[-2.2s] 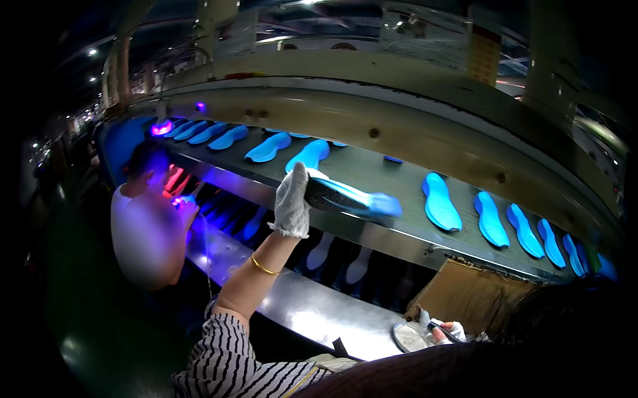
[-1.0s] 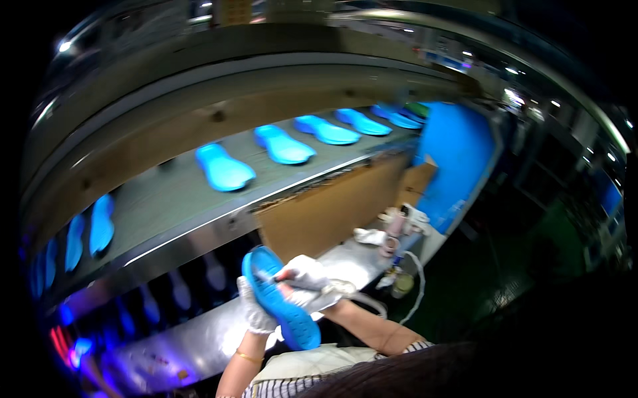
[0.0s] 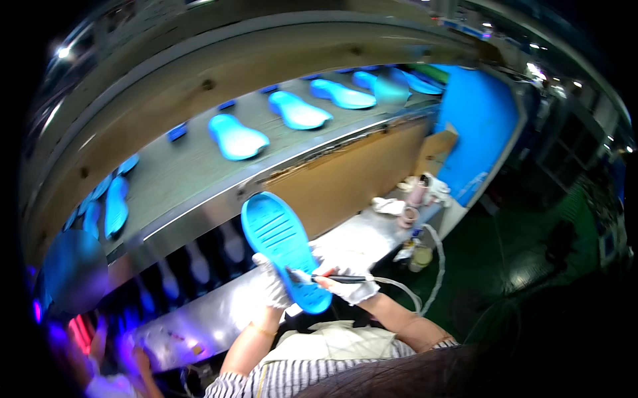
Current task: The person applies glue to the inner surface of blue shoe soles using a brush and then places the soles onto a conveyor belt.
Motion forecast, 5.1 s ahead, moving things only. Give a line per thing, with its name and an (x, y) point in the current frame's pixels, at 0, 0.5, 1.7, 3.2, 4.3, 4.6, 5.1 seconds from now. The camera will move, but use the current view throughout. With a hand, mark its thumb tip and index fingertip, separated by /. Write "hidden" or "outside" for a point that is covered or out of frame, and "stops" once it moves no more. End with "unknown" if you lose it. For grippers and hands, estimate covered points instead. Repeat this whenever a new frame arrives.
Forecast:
blue shoe sole: (285, 251) (296, 227) (326, 216) (304, 259) (308, 235) (322, 224) (304, 202)
glue brush with hose: (331, 279) (357, 282) (363, 262) (362, 258) (348, 267) (364, 250) (346, 276)
left hand: (249, 260)/(299, 244) (255, 241)/(320, 210) (301, 219)/(340, 200) (281, 234)/(318, 239) (276, 219)/(317, 212) (278, 236)/(330, 216) (268, 223)/(313, 198)
right hand: (316, 283)/(315, 281) (342, 286)/(346, 285) (348, 275)/(350, 268) (350, 262)/(356, 256) (335, 273)/(334, 260) (353, 255)/(355, 250) (335, 277)/(338, 273)

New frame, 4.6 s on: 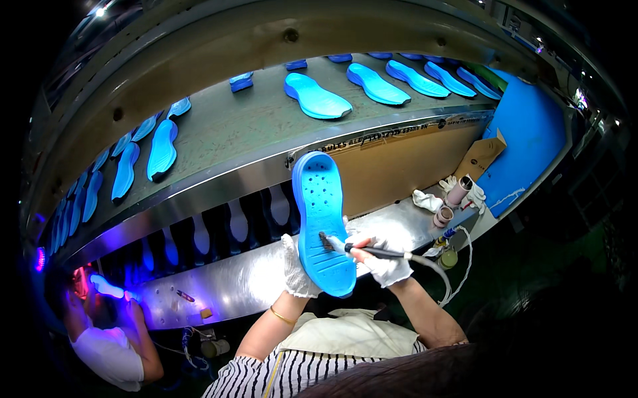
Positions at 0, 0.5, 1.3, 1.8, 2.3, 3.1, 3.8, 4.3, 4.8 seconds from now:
blue shoe sole: (323, 224) (305, 202) (322, 202) (312, 194) (328, 215) (332, 232) (316, 211) (320, 231) (311, 226)
glue brush with hose: (365, 250) (346, 275) (357, 272) (349, 286) (336, 264) (367, 246) (340, 268) (355, 227) (345, 246)
left hand: (278, 236)/(331, 215) (269, 222)/(314, 198) (283, 205)/(331, 201) (275, 197)/(319, 190) (302, 197)/(325, 209) (316, 210)/(333, 224) (285, 214)/(327, 210) (289, 228)/(329, 226) (283, 224)/(317, 219)
right hand: (353, 255)/(355, 250) (336, 277)/(338, 273) (341, 282)/(344, 278) (340, 295)/(337, 291) (325, 276)/(323, 270) (359, 258)/(358, 254) (323, 264)/(327, 264) (343, 221)/(343, 221) (331, 245)/(330, 245)

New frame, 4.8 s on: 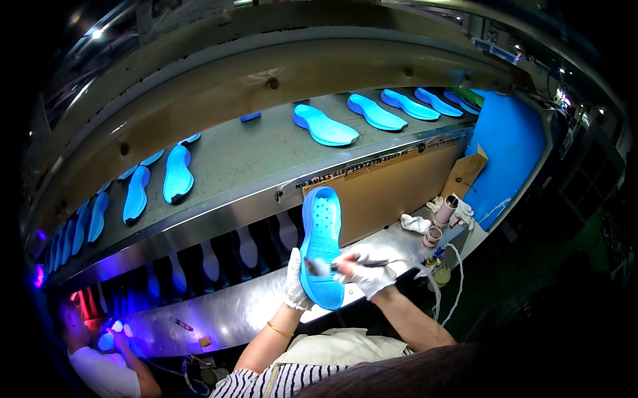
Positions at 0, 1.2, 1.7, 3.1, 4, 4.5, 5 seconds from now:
blue shoe sole: (322, 248) (251, 146) (250, 160) stops
blue shoe sole: (177, 173) (177, 173) (181, 171) (320, 290) (312, 293) (271, 264) (267, 256)
glue brush with hose: (351, 266) (371, 240) (359, 246) (332, 273) (346, 311) (332, 308) (340, 295)
left hand: (293, 248)/(324, 244) (237, 151)/(275, 143) (188, 195)/(181, 176) (281, 267)/(314, 255) (283, 289)/(320, 283) (238, 274)/(288, 242) (238, 272)/(296, 239)
right hand: (338, 265)/(337, 265) (358, 243)/(366, 237) (347, 251)/(352, 244) (320, 272)/(326, 264) (334, 315)/(337, 310) (323, 310)/(324, 305) (334, 303)/(335, 297)

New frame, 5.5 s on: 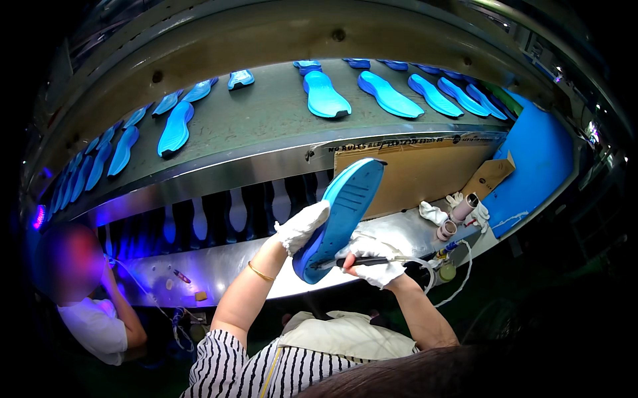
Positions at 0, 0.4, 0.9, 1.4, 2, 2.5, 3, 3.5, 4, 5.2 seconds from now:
blue shoe sole: (337, 219) (324, 223) (308, 205) (329, 253) (328, 242) (328, 233) (322, 203) (317, 197) (334, 204) (351, 245)
glue brush with hose: (357, 262) (354, 260) (368, 251) (376, 234) (354, 266) (367, 251) (358, 264) (348, 273) (355, 273) (384, 259)
left hand: (324, 209)/(347, 207) (327, 200)/(337, 204) (291, 189)/(316, 191) (310, 234)/(340, 232) (294, 219)/(334, 217) (286, 222)/(335, 217) (281, 217)/(328, 203) (275, 206)/(324, 196) (295, 197)/(338, 204) (331, 218)/(350, 235)
right hand: (348, 274)/(348, 271) (344, 268)/(344, 267) (357, 259)/(359, 257) (359, 235)/(366, 231) (338, 268)/(341, 258) (353, 254)/(354, 251) (343, 268)/(347, 262) (338, 278)/(338, 274) (340, 279)/(343, 273) (370, 271)/(369, 268)

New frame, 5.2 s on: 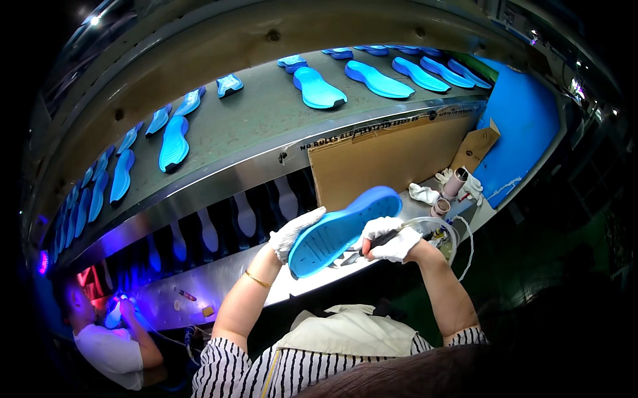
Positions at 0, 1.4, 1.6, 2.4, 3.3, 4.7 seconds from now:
blue shoe sole: (341, 232) (323, 217) (315, 214) (277, 110) stops
blue shoe sole: (174, 143) (174, 143) (174, 143) (174, 143) (188, 209) (307, 317)
glue brush with hose: (377, 242) (368, 201) (348, 230) (362, 209) (355, 219) (319, 309)
left hand: (320, 210)/(342, 224) (287, 219)/(328, 214) (286, 219)/(317, 213) (290, 150)/(289, 119) (113, 215)/(143, 223) (269, 298)/(301, 281)
right hand: (365, 255)/(364, 252) (357, 194)/(357, 197) (335, 231)/(338, 223) (350, 215)/(354, 208) (346, 223)/(349, 216) (307, 310)/(308, 306)

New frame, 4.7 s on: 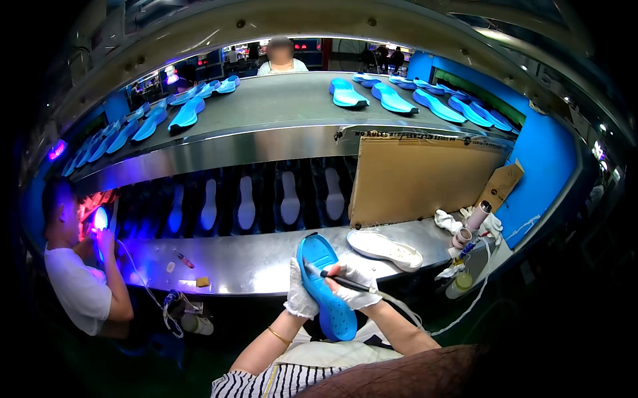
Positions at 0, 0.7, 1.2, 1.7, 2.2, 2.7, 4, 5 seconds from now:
blue shoe sole: (326, 287) (312, 298) (269, 265) (256, 242) (295, 238) (295, 249) (294, 294) (275, 276)
glue brush with hose: (342, 281) (344, 312) (322, 300) (321, 293) (329, 288) (323, 287) (336, 265) (310, 297)
left hand: (289, 259)/(325, 254) (288, 290)/(321, 292) (236, 272)/(287, 253) (227, 259)/(274, 230) (273, 249)/(297, 235) (297, 231)/(305, 238) (275, 275)/(306, 273) (248, 257)/(280, 254)
right hand: (327, 280)/(332, 274) (330, 317)/(333, 312) (310, 308)/(309, 301) (310, 297)/(313, 293) (318, 300)/(318, 294) (315, 300)/(312, 295) (318, 268)/(323, 261) (294, 300)/(295, 293)

